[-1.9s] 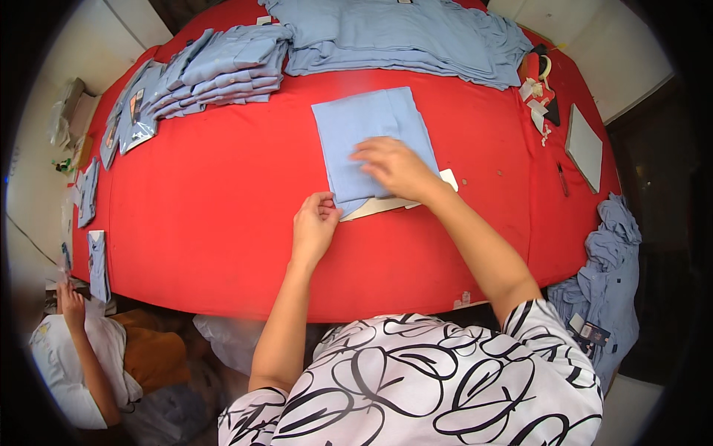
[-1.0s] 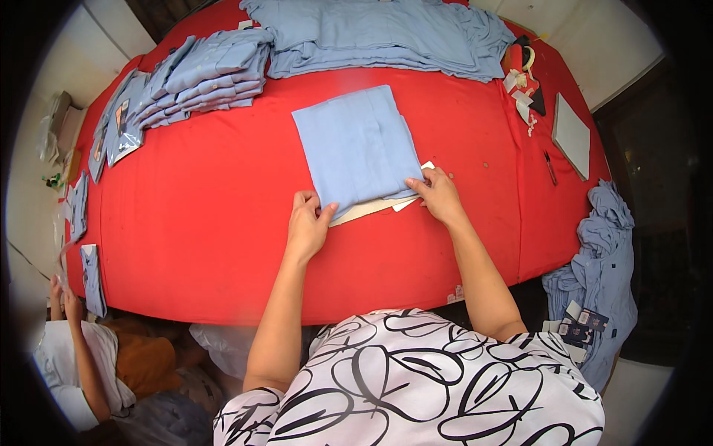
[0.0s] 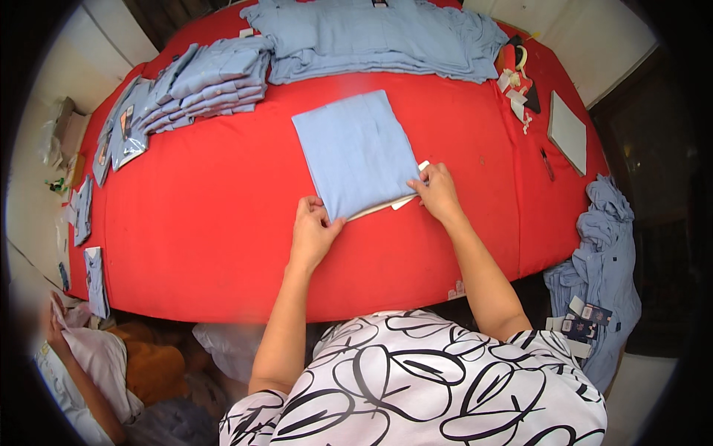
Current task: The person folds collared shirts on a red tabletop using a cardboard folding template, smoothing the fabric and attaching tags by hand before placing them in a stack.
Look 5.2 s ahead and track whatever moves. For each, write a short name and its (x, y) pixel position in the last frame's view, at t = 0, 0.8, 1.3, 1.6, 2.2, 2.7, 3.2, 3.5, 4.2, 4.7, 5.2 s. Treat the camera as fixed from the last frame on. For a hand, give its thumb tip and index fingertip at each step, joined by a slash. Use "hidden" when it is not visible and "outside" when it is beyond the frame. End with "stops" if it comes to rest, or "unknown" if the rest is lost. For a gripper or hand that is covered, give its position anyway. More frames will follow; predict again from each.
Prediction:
folded light blue shirt with hang tag: (356, 154) (359, 152) (361, 153) (358, 152) (353, 216) (358, 221) (359, 225) (357, 223) (358, 219) (253, 218) (206, 202)
left hand: (345, 219)/(327, 226) (345, 221)/(333, 221) (342, 218)/(322, 218) (329, 213)/(313, 198) (287, 167)/(285, 164) (296, 166)/(295, 166) (351, 221)/(332, 214) (360, 220)/(340, 216) (300, 183)/(286, 164) (199, 181)/(196, 171) (169, 162)/(168, 155)
right hand: (410, 181)/(421, 180) (412, 183)/(423, 178) (414, 184)/(429, 177) (414, 163)/(414, 165) (384, 145)/(382, 141) (384, 148)/(386, 147) (384, 151)/(383, 148) (384, 150)/(384, 149) (386, 149)/(391, 145) (268, 160)/(260, 152) (250, 138)/(244, 138)

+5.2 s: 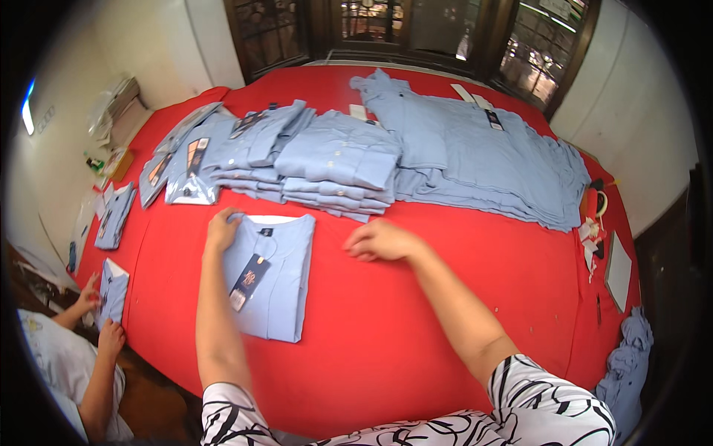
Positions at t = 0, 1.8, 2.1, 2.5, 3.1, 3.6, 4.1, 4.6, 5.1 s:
light blue long-sleeved shirt: hidden (507, 411) (525, 385) (488, 352) (488, 347) (483, 339) (496, 325) (526, 340) (506, 346)
left hand: (239, 221)/(240, 212) (424, 367)/(420, 350) (306, 90)/(258, 61) (406, 338)/(389, 313) (402, 299)/(394, 277) (404, 270)/(390, 242) (403, 269)/(390, 242) (549, 328)/(554, 311) (514, 372)/(520, 369)
right hand: (356, 247)/(347, 241) (561, 397)/(563, 390) (643, 306)/(639, 304) (536, 337)/(550, 318) (545, 326)/(552, 311) (564, 273)/(568, 261) (581, 249)/(582, 248) (565, 319)/(567, 317) (596, 306)/(597, 305)

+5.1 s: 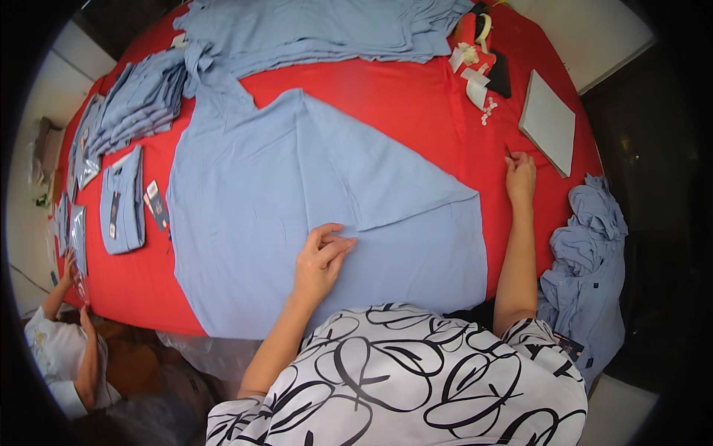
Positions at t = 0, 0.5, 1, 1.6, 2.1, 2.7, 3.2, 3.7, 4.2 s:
light blue long-sleeved shirt: (317, 212) (308, 219) (308, 227) (307, 228) (312, 227) (308, 228) stops
small thread snips: (509, 155) (379, 186) (374, 209) (382, 202) (382, 221) (392, 198) (364, 187) (371, 219) (367, 224)
left hand: (348, 247)/(353, 243) (360, 204)/(353, 199) (331, 246)/(329, 245) (359, 257)/(356, 251) (340, 280)/(331, 281) (393, 226)/(373, 201) (348, 232)/(343, 206) (342, 221)/(341, 221) (343, 220)/(339, 221)
right hand: (511, 156)/(515, 155) (374, 200)/(374, 188) (369, 221)/(365, 200) (377, 215)/(376, 197) (383, 228)/(387, 222) (383, 215)/(382, 213) (364, 192)/(364, 176) (367, 230)/(367, 211) (366, 238)/(363, 219)

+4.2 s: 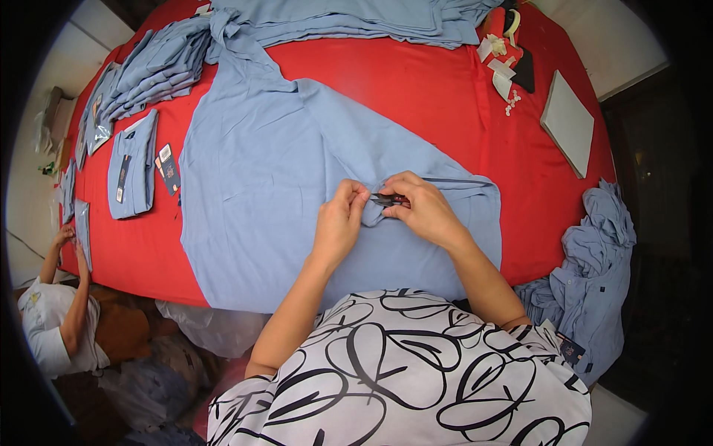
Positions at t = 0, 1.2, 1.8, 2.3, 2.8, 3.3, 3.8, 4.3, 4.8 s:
light blue long-sleeved shirt: (325, 197) (325, 200) (326, 201) (326, 201) (326, 201) (324, 199) (337, 181) (338, 175) (338, 175)
small thread snips: (389, 200) (420, 230) (399, 240) (398, 238) (399, 238) (419, 164) (433, 103) (531, 124) (531, 124)
left hand: (364, 193)/(360, 194) (384, 242)/(385, 239) (382, 234)/(377, 233) (382, 233)/(376, 233) (380, 231)/(375, 232) (288, 291)/(288, 298) (231, 341)/(226, 347) (202, 249)/(188, 235) (204, 250)/(189, 236)
right hand: (386, 214)/(384, 194) (424, 233)/(419, 221) (404, 247)/(404, 233) (400, 246)/(401, 235) (400, 245)/(403, 234) (440, 148)/(428, 132) (435, 109)/(436, 96) (531, 111)/(546, 107) (543, 121)/(557, 121)

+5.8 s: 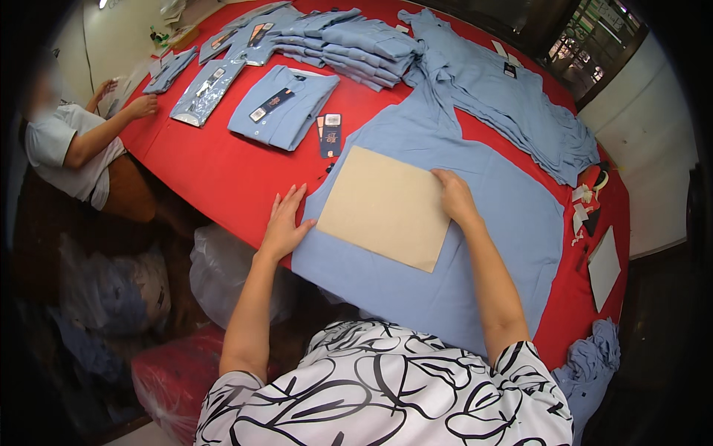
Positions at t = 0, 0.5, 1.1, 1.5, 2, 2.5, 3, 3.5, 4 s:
light blue long-sleeved shirt: (446, 229) (446, 229) (446, 238) (444, 232) (444, 225) (434, 254) (434, 263) (433, 264) (428, 258)
cardboard folding sheet: (385, 207) (377, 200) (383, 198) (383, 197) (384, 200) (370, 210) stops
left hand: (312, 223)/(304, 185) (384, 210)/(376, 178) (385, 214)/(376, 179) (385, 213)/(376, 178) (382, 213)/(372, 179) (348, 194)/(351, 166) (355, 200)/(370, 188) (352, 210)/(365, 183) (354, 213)/(368, 192)
right hand: (446, 183)/(436, 171) (440, 184)/(432, 170) (433, 121)/(450, 109) (438, 121)/(449, 115) (431, 112)/(436, 107) (389, 181)/(383, 166) (563, 281)/(566, 272) (537, 263)/(555, 259) (465, 256)/(480, 233)

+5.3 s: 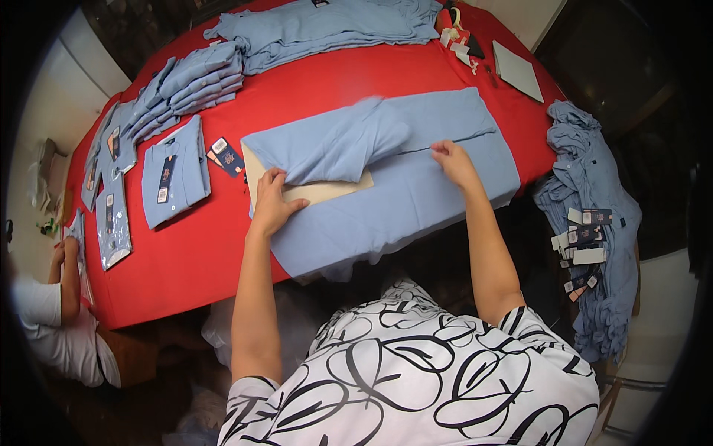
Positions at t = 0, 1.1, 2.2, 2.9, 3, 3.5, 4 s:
light blue long-sleeved shirt: (379, 176) (379, 171) (378, 178) (387, 147) (389, 147) (394, 139) (383, 147)
left hand: (303, 204)/(284, 176) (282, 202)/(282, 188) (296, 207)/(274, 172) (287, 176)/(263, 166) (286, 174)/(265, 164) (260, 163)/(252, 163) (264, 170)/(255, 170)
right hand: (426, 152)/(425, 148) (296, 263)/(286, 254) (344, 296)/(357, 293) (470, 206)/(474, 195) (475, 205)/(479, 194) (491, 110)/(492, 109) (460, 131)/(464, 112)

